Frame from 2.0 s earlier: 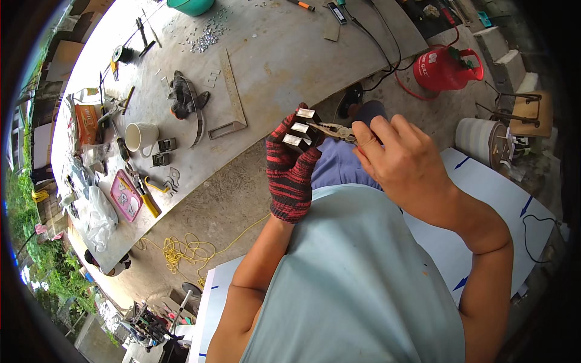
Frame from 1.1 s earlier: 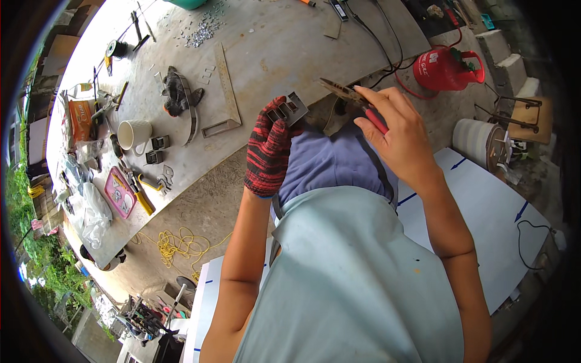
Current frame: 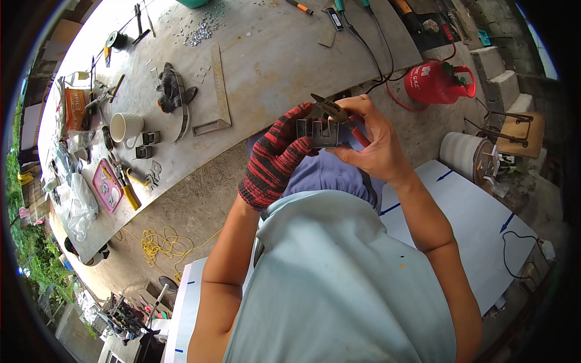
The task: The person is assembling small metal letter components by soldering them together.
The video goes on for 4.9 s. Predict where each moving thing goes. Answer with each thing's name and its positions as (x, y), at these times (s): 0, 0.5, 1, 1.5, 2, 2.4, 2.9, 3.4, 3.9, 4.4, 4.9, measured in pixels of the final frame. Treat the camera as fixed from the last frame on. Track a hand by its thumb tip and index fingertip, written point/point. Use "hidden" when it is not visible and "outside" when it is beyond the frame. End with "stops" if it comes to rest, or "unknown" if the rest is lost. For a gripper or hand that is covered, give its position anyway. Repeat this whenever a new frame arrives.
metal letter E piece: (318, 132) (297, 114) (277, 94) stops
red-handled needle-nose pliers: (341, 115) (349, 100) (326, 104) (301, 96) (300, 96) (304, 96) (303, 103) (302, 102) (300, 104) (299, 108) (259, 118)
left hand: (311, 141)/(306, 106) (299, 129)/(288, 99) (276, 102)/(264, 83) (281, 106)/(277, 92) (283, 107)/(278, 92) (284, 108)/(280, 91) (283, 107)/(284, 93) (282, 106)/(282, 93) (280, 107)/(282, 94) (281, 107)/(268, 91) (268, 120)/(261, 101)
right hand: (333, 150)/(336, 107) (338, 126)/(347, 96) (327, 113)/(332, 101) (304, 103)/(308, 97) (305, 105)/(310, 101) (309, 104)/(313, 102) (309, 109)/(312, 106) (308, 107)/(310, 106) (305, 111)/(309, 113) (304, 113)/(306, 120) (273, 161)/(265, 125)

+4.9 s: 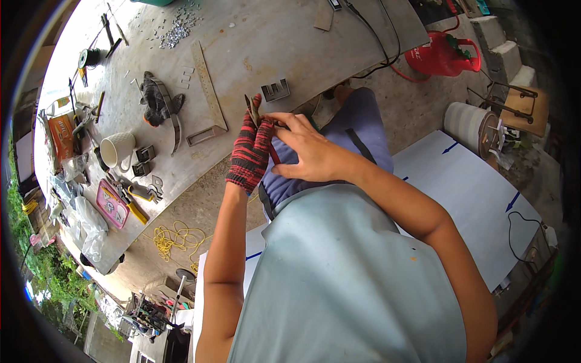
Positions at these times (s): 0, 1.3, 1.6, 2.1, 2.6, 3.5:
red-handled needle-nose pliers: (257, 121) (256, 84) (258, 85) (260, 85) (265, 85) (268, 86)
left hand: (267, 122)/(257, 99) (252, 91)/(252, 80) (253, 93)/(254, 82) (253, 92)/(253, 82) (255, 90)/(257, 83) (256, 94)/(257, 86)
right hand: (278, 167)/(265, 128) (288, 97)/(281, 74) (289, 96)/(280, 74) (290, 95)/(280, 76) (289, 101)/(291, 82) (277, 106)/(287, 84)

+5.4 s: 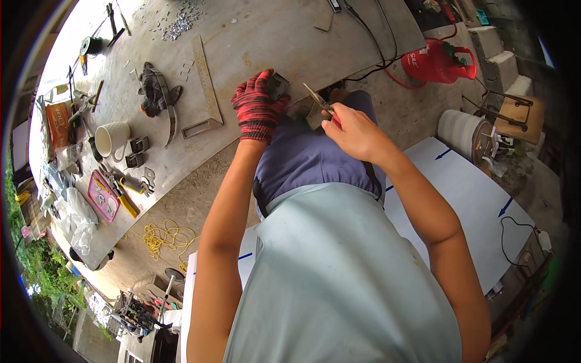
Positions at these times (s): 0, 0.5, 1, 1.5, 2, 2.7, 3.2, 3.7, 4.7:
metal letter E piece: (277, 85) (280, 87) (283, 95) (286, 100) (281, 102) (273, 98) (277, 107) (282, 107) (279, 87)
red-handled needle-nose pliers: (325, 106) (314, 99) (322, 106) (320, 109) (316, 113) (315, 116) (318, 124) (320, 124) (310, 96)
left hand: (286, 99)/(271, 71) (283, 94)/(276, 76) (283, 102)/(281, 86) (289, 107)/(284, 87) (287, 105)/(278, 92) (286, 102)/(265, 89) (298, 112)/(264, 96) (300, 111)/(271, 97) (285, 97)/(266, 74)
right hand: (327, 122)/(333, 121) (324, 117)/(340, 121) (334, 122)/(350, 127) (343, 127)/(345, 127) (341, 137)/(350, 141) (331, 137)/(349, 140) (330, 139)/(341, 138) (331, 140)/(341, 139) (314, 101)/(301, 104)

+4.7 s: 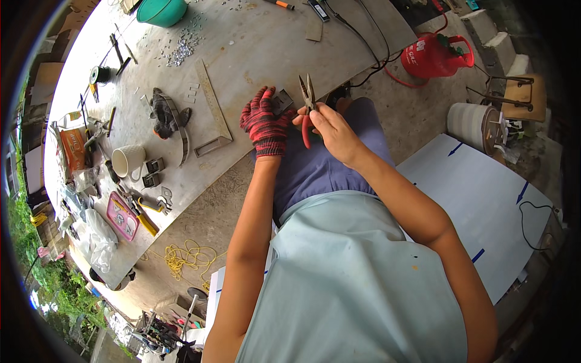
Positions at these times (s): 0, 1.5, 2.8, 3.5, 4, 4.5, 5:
red-handled needle-nose pliers: (310, 106) (258, 108) (262, 104) (264, 104) (266, 105) (266, 107) (264, 110)
left hand: (288, 111)/(268, 90) (256, 119)/(251, 104) (250, 111)/(250, 106) (262, 114)/(250, 107) (261, 112)/(252, 109) (261, 114)/(253, 110) (259, 117)/(252, 113)
right hand: (314, 110)/(302, 114) (278, 120)/(288, 97) (281, 118)/(291, 93) (283, 118)/(290, 97) (282, 118)/(291, 97) (282, 118)/(291, 97) (286, 121)/(296, 96)

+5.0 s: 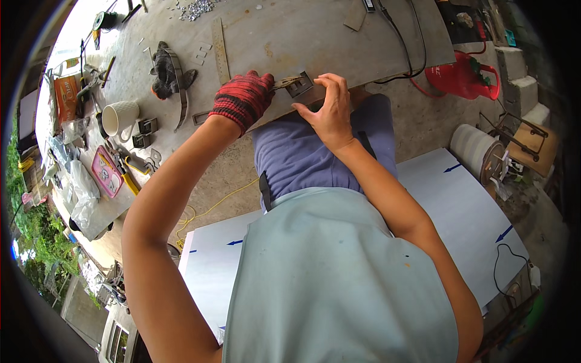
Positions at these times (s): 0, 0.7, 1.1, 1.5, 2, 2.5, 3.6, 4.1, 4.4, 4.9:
right hand: (298, 104)/(316, 81) (296, 101)/(308, 80) (301, 102)/(314, 81) (344, 92)/(355, 76) (307, 104)/(319, 86) (297, 103)/(310, 80) outside outside outside outside

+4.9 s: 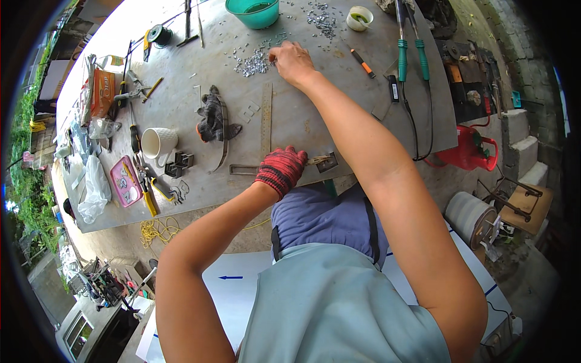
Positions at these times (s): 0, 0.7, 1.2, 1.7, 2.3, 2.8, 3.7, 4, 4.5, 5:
red-handled needle-nose pliers: (311, 161) (311, 160) (306, 156) (305, 154) (301, 143) (300, 150) (304, 146) stops
left hand: (295, 164)/(297, 159) (297, 164)/(296, 159) (294, 160)/(292, 153) (293, 159)/(290, 151) (291, 154)/(289, 143) (292, 157)/(289, 149) (297, 152)/(298, 139) (300, 151)/(308, 136) (300, 153)/(301, 141) (301, 153)/(300, 142)
right hand: (279, 61)/(274, 58) (290, 65)/(287, 62) (328, 103)/(327, 98) (342, 149)/(343, 148) (344, 166)/(346, 160) (336, 172)/(337, 163) (343, 171)/(342, 161) stops

